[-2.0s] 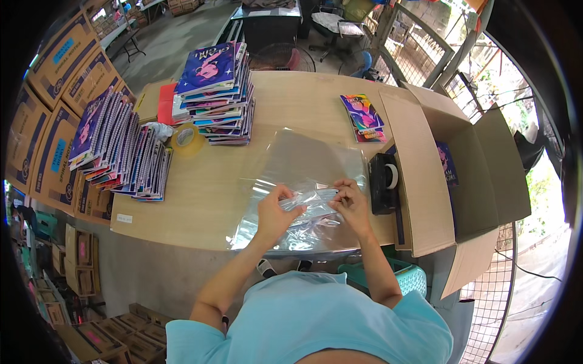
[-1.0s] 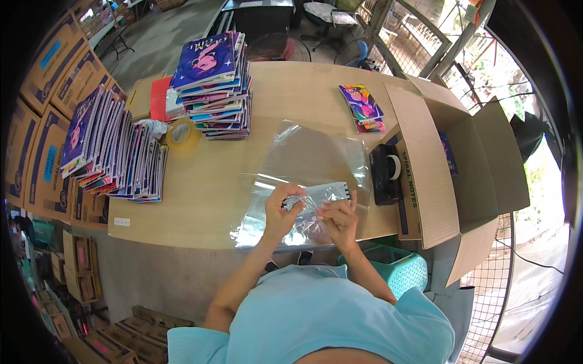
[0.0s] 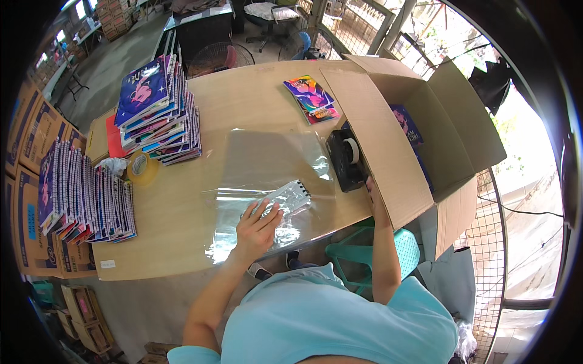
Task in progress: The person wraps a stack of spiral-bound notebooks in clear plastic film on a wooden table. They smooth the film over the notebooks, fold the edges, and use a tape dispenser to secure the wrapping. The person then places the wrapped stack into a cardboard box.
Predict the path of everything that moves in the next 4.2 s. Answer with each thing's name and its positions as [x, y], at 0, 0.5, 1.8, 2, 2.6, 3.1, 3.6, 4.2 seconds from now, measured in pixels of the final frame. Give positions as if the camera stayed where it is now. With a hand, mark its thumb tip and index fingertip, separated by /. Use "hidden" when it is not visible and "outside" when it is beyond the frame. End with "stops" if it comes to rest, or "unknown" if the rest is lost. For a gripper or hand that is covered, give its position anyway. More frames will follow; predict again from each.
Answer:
stack of purple spiral notebooks: [284, 203] [284, 200] [281, 199] [272, 206] [272, 206] [276, 200] [265, 212] [270, 206]
clear plastic film sheet: [286, 203] [286, 202] [275, 189] [265, 196] [267, 192] [273, 194] [264, 206] [264, 206]
left hand: [274, 222]/[281, 213] [274, 219]/[281, 210] [274, 229]/[239, 193] [251, 224]/[254, 202] [249, 188]/[250, 159] [274, 222]/[241, 192] [282, 228]/[255, 210] [266, 250]/[268, 213]
right hand: [368, 182]/[368, 183] [307, 210]/[306, 218] [290, 220]/[297, 186] [303, 221]/[303, 184] [300, 223]/[324, 178] [295, 217]/[300, 180] [304, 235]/[307, 227] [333, 216]/[312, 211]

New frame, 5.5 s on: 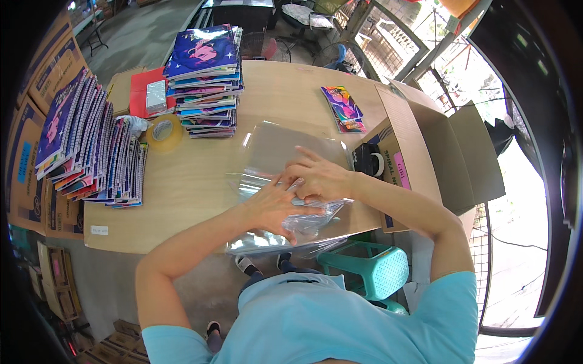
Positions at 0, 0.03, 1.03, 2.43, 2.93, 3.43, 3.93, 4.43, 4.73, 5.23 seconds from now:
stack of purple spiral notebooks: [305, 204] [305, 204] [319, 198] [313, 206] [337, 205] [337, 205] [337, 205] [337, 205] [323, 198] [321, 198]
clear plastic film sheet: [307, 204] [306, 204] [322, 196] [315, 205] [341, 201] [341, 201] [341, 201] [341, 201] [325, 194] [324, 193]
left hand: [289, 243]/[325, 213] [290, 242]/[325, 212] [280, 243]/[301, 211] [286, 241]/[302, 209] [333, 195]/[332, 165] [313, 186]/[311, 156] [296, 208]/[286, 169] [311, 209]/[297, 172] [304, 212]/[297, 195] [300, 196]/[289, 194]
right hand: [311, 204]/[299, 192] [309, 203]/[294, 186] [351, 163]/[355, 158] [294, 201]/[302, 193] [337, 212]/[337, 195] [337, 228]/[350, 196] [339, 206]/[341, 197] [334, 229]/[353, 187] [314, 222]/[329, 185] [316, 192]/[322, 188]

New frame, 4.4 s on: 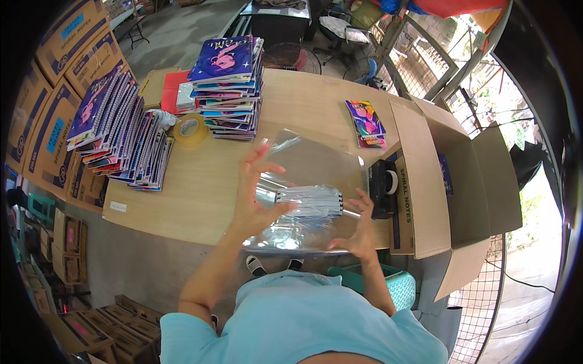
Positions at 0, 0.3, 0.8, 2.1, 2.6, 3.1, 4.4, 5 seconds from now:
stack of purple spiral notebooks: [309, 203] [311, 204] [312, 205] [312, 199] [314, 206] [320, 199] [318, 202] [447, 188]
clear plastic film sheet: [309, 198] [311, 200] [313, 199] [312, 198] [314, 205] [321, 197] [319, 200] [452, 180]
left hand: [300, 214]/[289, 177] [301, 218]/[296, 201] [301, 202]/[290, 199] [296, 203]/[296, 200] [297, 227]/[304, 205] [304, 215]/[310, 186] [303, 218]/[310, 187] [257, 195]/[247, 172]
right hand: [327, 239]/[352, 200] [310, 229]/[329, 195] [319, 201]/[324, 198] [316, 217]/[313, 212] [312, 231]/[309, 225] [390, 206]/[396, 201] [315, 223]/[318, 231] [415, 236]/[467, 196]

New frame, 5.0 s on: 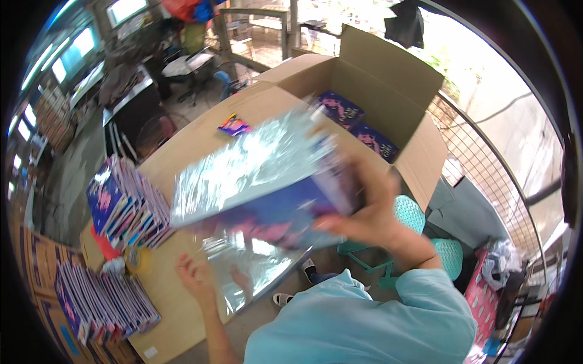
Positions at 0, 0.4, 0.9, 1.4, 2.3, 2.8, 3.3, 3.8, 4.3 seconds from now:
stack of purple spiral notebooks: [264, 182] [394, 97] [358, 166] [378, 145] hidden hidden hidden hidden hidden
clear plastic film sheet: [260, 173] [394, 96] [358, 166] [378, 145] hidden hidden hidden hidden hidden
bunch of Glam Girl spiral notebooks: [108, 189] [108, 189] [108, 189] [108, 189] [114, 191] [128, 174] [158, 151] [226, 221] [209, 223]
small pile of rainbow-cover notebooks: [234, 126] [234, 126] [234, 126] [234, 126] [234, 126] [234, 126] [234, 126] [234, 126] [254, 138]
left hand: [207, 268]/[188, 258] [270, 278]/[244, 252] [275, 280]/[244, 255] [285, 276]/[258, 250] [85, 193]/[104, 196] [111, 175]/[114, 180] [149, 173]/[132, 164] [212, 220]/[226, 208] [205, 214]/[221, 204]
right hand: [309, 222]/[331, 140] [383, 98]/[395, 82] [361, 171]/[363, 155] [371, 130]/[363, 116] [108, 170]/[127, 174] [124, 157]/[127, 164] [170, 149]/[164, 148] [255, 125]/[259, 127] [259, 137]/[272, 120]

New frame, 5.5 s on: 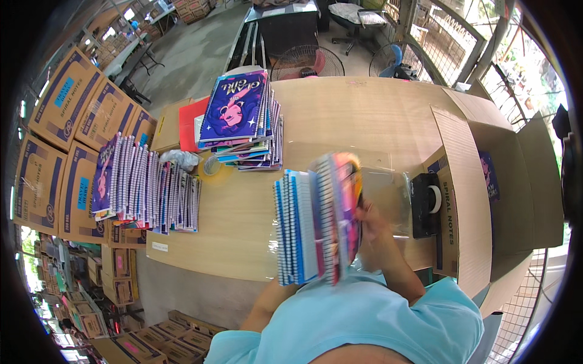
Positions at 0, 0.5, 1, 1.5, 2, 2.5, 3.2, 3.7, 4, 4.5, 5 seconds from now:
bunch of Glam Girl spiral notebooks: [297, 227] [308, 257] [300, 261] [327, 260] [334, 260] [320, 259] [319, 259] [342, 255] [354, 219] [363, 224] [365, 229]
small pile of rainbow-cover notebooks: [338, 217] [339, 252] [355, 264] [351, 262] [372, 261] [381, 247] [364, 253] [366, 257] [362, 205] [363, 212] [364, 216]
left hand: [304, 222]/[324, 219] [316, 231]/[335, 229] [311, 248]/[330, 248] [325, 235]/[342, 235] [325, 231]/[340, 232] [315, 234]/[331, 234] [317, 237]/[338, 232] [321, 232]/[330, 214] [344, 241]/[313, 201] [355, 253]/[335, 210] [354, 250]/[340, 214]
right hand: [354, 214]/[345, 196] [339, 254]/[349, 234] [360, 253]/[363, 231] [345, 270]/[357, 234] [357, 261]/[377, 222] [390, 233]/[390, 217] [373, 235]/[360, 221] [360, 255]/[372, 222] [360, 248]/[390, 206] [372, 254]/[390, 211] [379, 246]/[387, 215]

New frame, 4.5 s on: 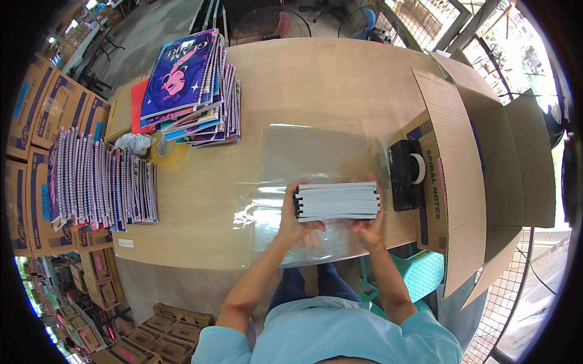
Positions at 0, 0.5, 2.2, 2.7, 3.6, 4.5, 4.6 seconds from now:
bunch of Glam Girl spiral notebooks: [337, 201] [340, 206] [321, 210] stops
clear plastic film sheet: [314, 191] [314, 191] [314, 191] [309, 224] [311, 236] [327, 222] [331, 219]
left hand: [330, 233]/[302, 185] [329, 229]/[308, 189] [306, 232]/[307, 229] [293, 250]/[290, 247] [294, 260]/[298, 257] [283, 225]/[284, 204] [297, 238]/[290, 202]
right hand: [350, 234]/[367, 183] [357, 223]/[363, 187] [309, 192]/[319, 175] [315, 269]/[316, 254] [345, 258]/[346, 248] [384, 264]/[381, 262] [388, 261]/[386, 259]

